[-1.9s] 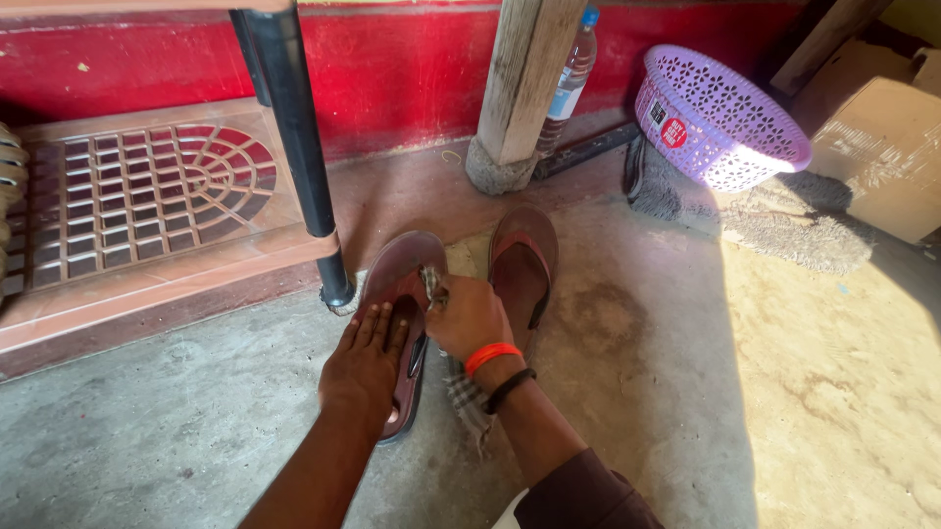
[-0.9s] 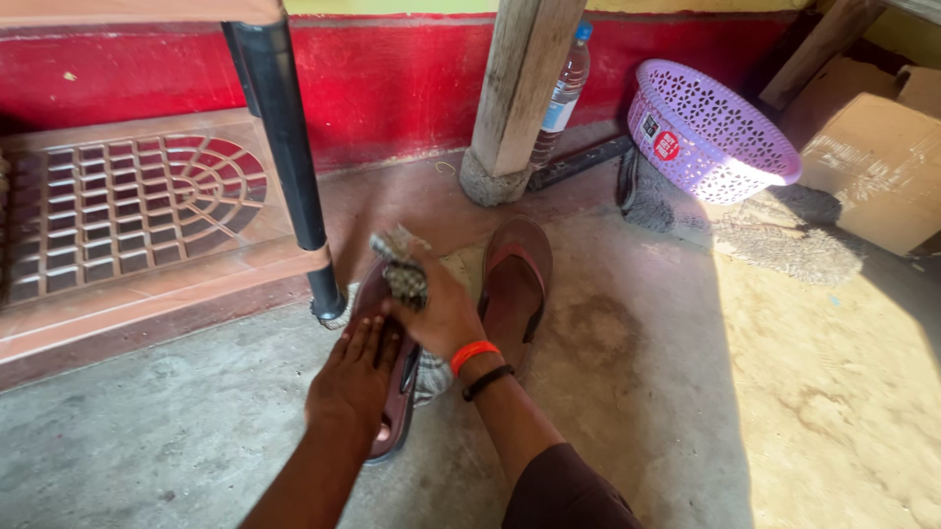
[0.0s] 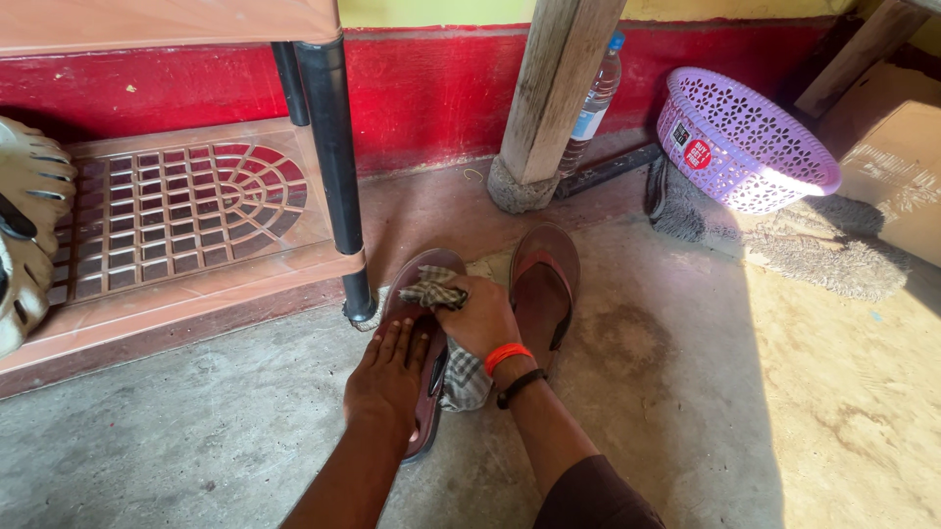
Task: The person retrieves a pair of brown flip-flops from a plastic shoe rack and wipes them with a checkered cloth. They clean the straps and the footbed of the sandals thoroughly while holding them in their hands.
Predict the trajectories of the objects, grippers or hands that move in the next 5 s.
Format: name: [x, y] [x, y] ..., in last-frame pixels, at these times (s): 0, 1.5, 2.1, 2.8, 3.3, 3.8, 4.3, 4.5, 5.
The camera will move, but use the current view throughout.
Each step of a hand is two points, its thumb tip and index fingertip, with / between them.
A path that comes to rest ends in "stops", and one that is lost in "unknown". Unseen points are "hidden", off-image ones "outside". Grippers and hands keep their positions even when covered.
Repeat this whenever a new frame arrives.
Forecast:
checkered cloth: [453, 338] [437, 323] [459, 352] [458, 351] [460, 354] [458, 352] [453, 345] [450, 326] [450, 345]
right hand: [439, 307]/[442, 286] [414, 318]/[427, 295] [441, 304]/[454, 302] [442, 300]/[453, 299] [441, 303]/[452, 303] [442, 297]/[453, 291] [439, 295]/[441, 279] [451, 294]/[453, 294] [435, 302]/[442, 278]

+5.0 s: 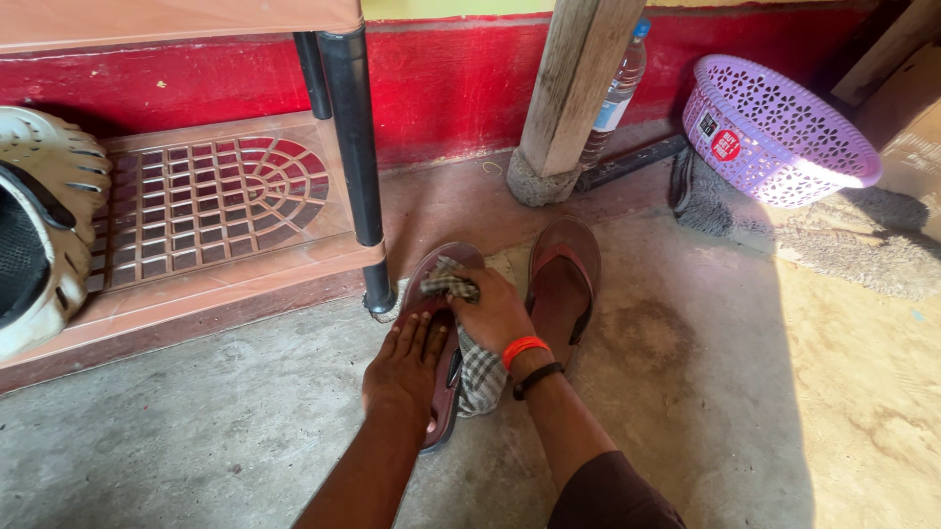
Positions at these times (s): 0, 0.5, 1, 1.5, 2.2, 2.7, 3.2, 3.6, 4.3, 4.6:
checkered cloth: [469, 338] [498, 357] [447, 288] [452, 265] [422, 290] [421, 285] [426, 281] [426, 285] [434, 287] [446, 309]
left hand: [428, 428]/[440, 324] [425, 426]/[441, 323] [427, 424]/[438, 326] [425, 423]/[438, 324] [426, 423]/[433, 332] [428, 423]/[435, 330] [425, 418]/[436, 330] [425, 416]/[437, 329] [422, 386]/[433, 324] [429, 382]/[435, 325]
right hand: [454, 296]/[461, 272] [484, 288]/[490, 300] [447, 303]/[449, 260] [455, 289]/[458, 246] [440, 315]/[418, 295] [443, 306]/[422, 289] [447, 304]/[431, 269] [445, 306]/[430, 288] [457, 297]/[443, 263] [459, 305]/[442, 281]

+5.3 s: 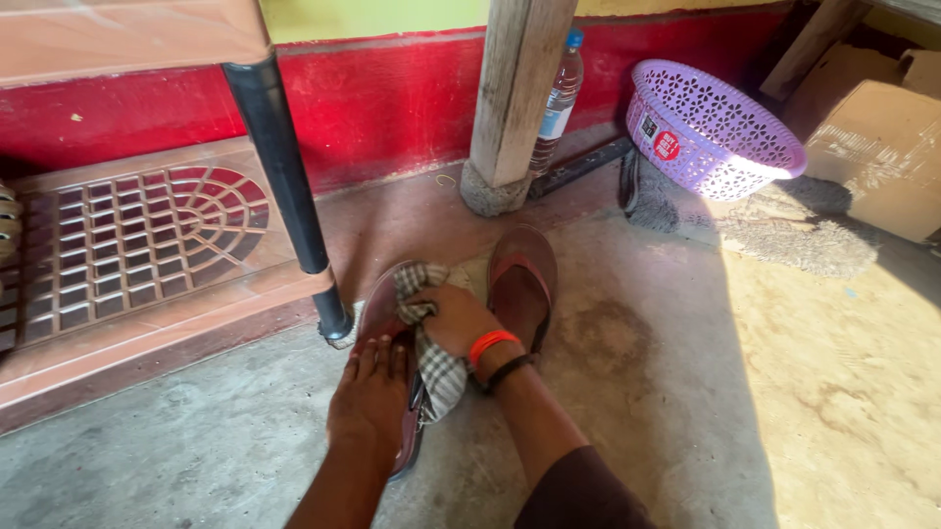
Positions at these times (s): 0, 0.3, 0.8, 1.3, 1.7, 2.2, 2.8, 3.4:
checkered cloth: [431, 345] [474, 377] [432, 331] [435, 336] [430, 337] [434, 363] [417, 335] [398, 326]
left hand: [387, 425]/[397, 342] [386, 416]/[398, 338] [386, 418]/[395, 339] [386, 423]/[397, 339] [389, 426]/[398, 340] [393, 439]/[398, 339] [399, 436]/[400, 338] [404, 443]/[401, 340]
right hand: [432, 318]/[411, 296] [447, 331]/[457, 332] [433, 320]/[408, 291] [427, 318]/[410, 289] [434, 326]/[411, 309] [416, 340]/[404, 324] [407, 351]/[414, 297] [416, 328]/[395, 295]

